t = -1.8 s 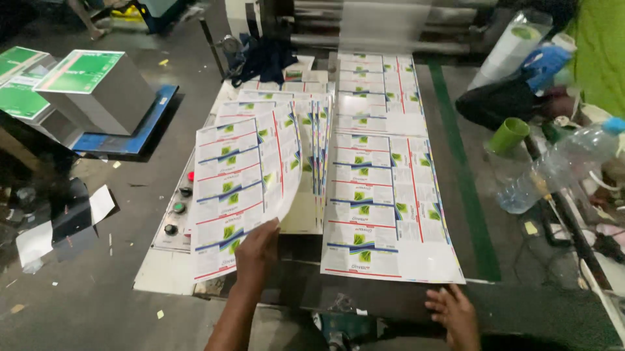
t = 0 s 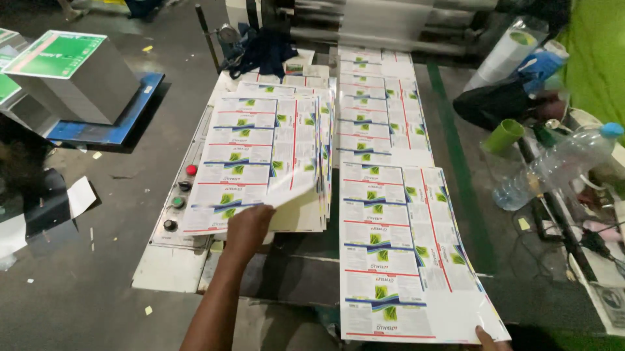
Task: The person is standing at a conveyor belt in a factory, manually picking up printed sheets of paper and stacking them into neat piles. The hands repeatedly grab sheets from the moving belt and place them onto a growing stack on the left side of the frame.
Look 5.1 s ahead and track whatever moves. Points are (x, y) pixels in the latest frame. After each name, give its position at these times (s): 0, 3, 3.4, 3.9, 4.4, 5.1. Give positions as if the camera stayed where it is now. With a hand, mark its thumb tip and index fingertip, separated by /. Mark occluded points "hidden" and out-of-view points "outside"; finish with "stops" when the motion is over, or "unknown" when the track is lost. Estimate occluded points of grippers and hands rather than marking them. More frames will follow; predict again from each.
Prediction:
printed label sheet: (408, 244) (381, 60) hidden hidden hidden hidden
printed label sheet: (260, 156) (376, 80) stops
printed label sheet: hidden (414, 231) (402, 216) (389, 189) (398, 124) (398, 124)
printed label sheet: hidden (262, 176) (262, 170) (259, 172) (314, 203) (394, 229)
left hand: (273, 219)/(271, 219) (268, 224)/(266, 219) (262, 224)/(262, 216) (274, 234)/(273, 225) (355, 295)/(355, 278) (311, 236)/(309, 216)
right hand: (476, 330)/(481, 315) (461, 311)/(460, 306) (446, 305)/(443, 303) (436, 271)/(438, 265) (379, 301)/(372, 289) (475, 300)/(470, 294)

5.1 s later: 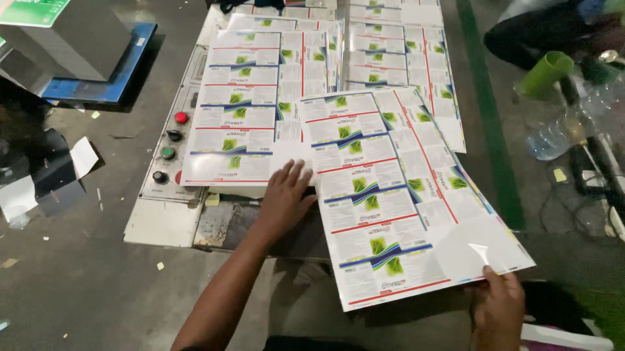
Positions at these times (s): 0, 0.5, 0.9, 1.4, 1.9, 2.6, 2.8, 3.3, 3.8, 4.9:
printed label sheet: (400, 190) (438, 191) (431, 192) (409, 169) (419, 19) stops
printed label sheet: (260, 102) (265, 103) (265, 139) (265, 157) (291, 160) (392, 185) (415, 185) (420, 182) (407, 192) (395, 52)
printed label sheet: hidden hidden hidden hidden (277, 60) (277, 60) (277, 60) (280, 49) (281, 75) (325, 160)
left hand: (313, 197)/(312, 175) (283, 174)/(285, 164) (279, 207)/(278, 201) (276, 222)/(275, 213) (328, 250)/(334, 232) (306, 182)/(300, 158) (305, 182)/(287, 146) (285, 154)/(276, 144) (285, 181)/(278, 180) (379, 252)/(379, 220)
right hand: (489, 266)/(484, 260) (522, 282)/(518, 277) (503, 282)/(501, 276) (454, 237)/(454, 234) (415, 250)/(414, 238) (462, 264)/(468, 246) (485, 274)/(491, 255) (486, 267)/(490, 255) (464, 275)/(469, 260) (392, 238)/(387, 226)

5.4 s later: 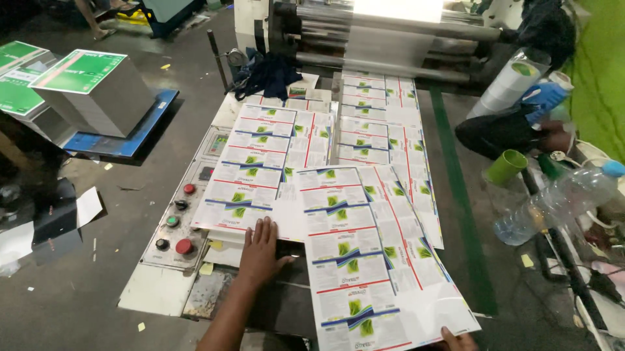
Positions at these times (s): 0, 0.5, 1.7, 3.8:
printed label sheet: hidden hidden (392, 224) (380, 98)
printed label sheet: (269, 166) (282, 171) (304, 196) hidden
left hand: (289, 254)/(273, 221) (275, 232)/(269, 235) (277, 257)/(276, 249) (290, 248)/(292, 241)

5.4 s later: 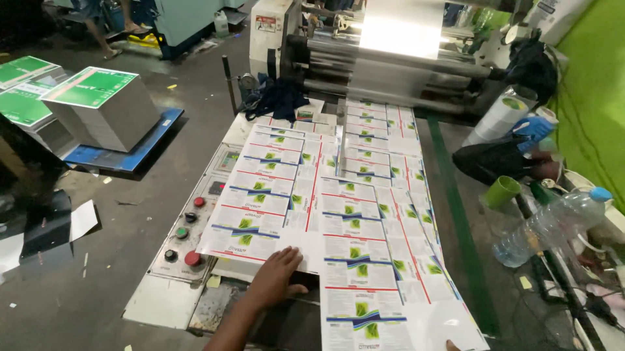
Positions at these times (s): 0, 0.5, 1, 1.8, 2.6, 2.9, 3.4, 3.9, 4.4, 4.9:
printed label sheet: hidden hidden (406, 276) (394, 240) (422, 134) stops
printed label sheet: (273, 190) (277, 179) (289, 196) (289, 203) (343, 264) (364, 270) (397, 281) (400, 268) (405, 245) (419, 142)
left hand: (302, 286)/(299, 259) (282, 219)/(279, 219) (286, 254)/(284, 254) (280, 254)/(277, 248) (226, 274)/(225, 268) (172, 252)/(160, 258) (166, 252)/(157, 257) (185, 245)/(166, 242) (289, 272)/(288, 253) (281, 264)/(277, 262)

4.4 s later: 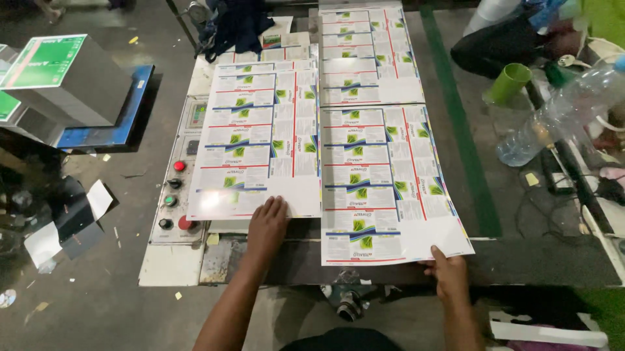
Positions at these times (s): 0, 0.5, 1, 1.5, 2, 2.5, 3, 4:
printed label sheet: (385, 178) (382, 47) stops
printed label sheet: (258, 141) (261, 146) (275, 163) (311, 161) (385, 183) (397, 181) (384, 141) (368, 51)
printed label sheet: hidden hidden hidden hidden (272, 165) (262, 158) (252, 160) (380, 192)
left hand: (288, 219)/(283, 201) (276, 213)/(272, 212) (296, 210)/(282, 216) (353, 246)/(353, 231) (309, 221)/(292, 201) (284, 244)/(274, 210) (266, 222)/(265, 215) (300, 224)/(278, 192)
right hand: (433, 248)/(435, 242) (419, 260)/(419, 249) (363, 256)/(358, 244) (362, 253)/(356, 240) (444, 259)/(440, 255) (452, 255)/(449, 250) (432, 203)/(430, 200) (446, 257)/(442, 252)

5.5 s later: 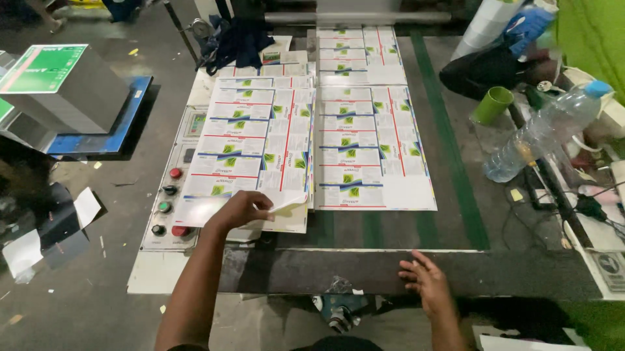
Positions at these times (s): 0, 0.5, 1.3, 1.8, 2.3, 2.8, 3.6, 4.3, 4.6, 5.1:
printed label sheet: (252, 151) (266, 149) (377, 186) (367, 171) (368, 54) stops
printed label sheet: hidden hidden (252, 147) (251, 147) (245, 149) (304, 188) (390, 193) (387, 161) (380, 131) (380, 131)
printed label sheet: hidden hidden hidden hidden hidden (222, 154) (254, 147) (258, 152) (245, 146) (305, 187)
left hand: (271, 219)/(269, 208) (298, 211)/(297, 210) (275, 230)/(273, 212) (271, 221)/(264, 221) (246, 195)/(247, 189) (343, 266)/(340, 248) (265, 220)/(267, 211) (270, 226)/(269, 207) (238, 174)/(236, 171) (342, 271)/(339, 251)
right hand: (415, 263)/(415, 253) (360, 253)/(355, 241) (444, 271)/(442, 266) (429, 243)/(427, 238) (412, 244)/(413, 235) (367, 255)/(363, 249) (461, 282)/(461, 275) (429, 241)/(431, 233) (419, 256)/(420, 248) (360, 253)/(356, 247)

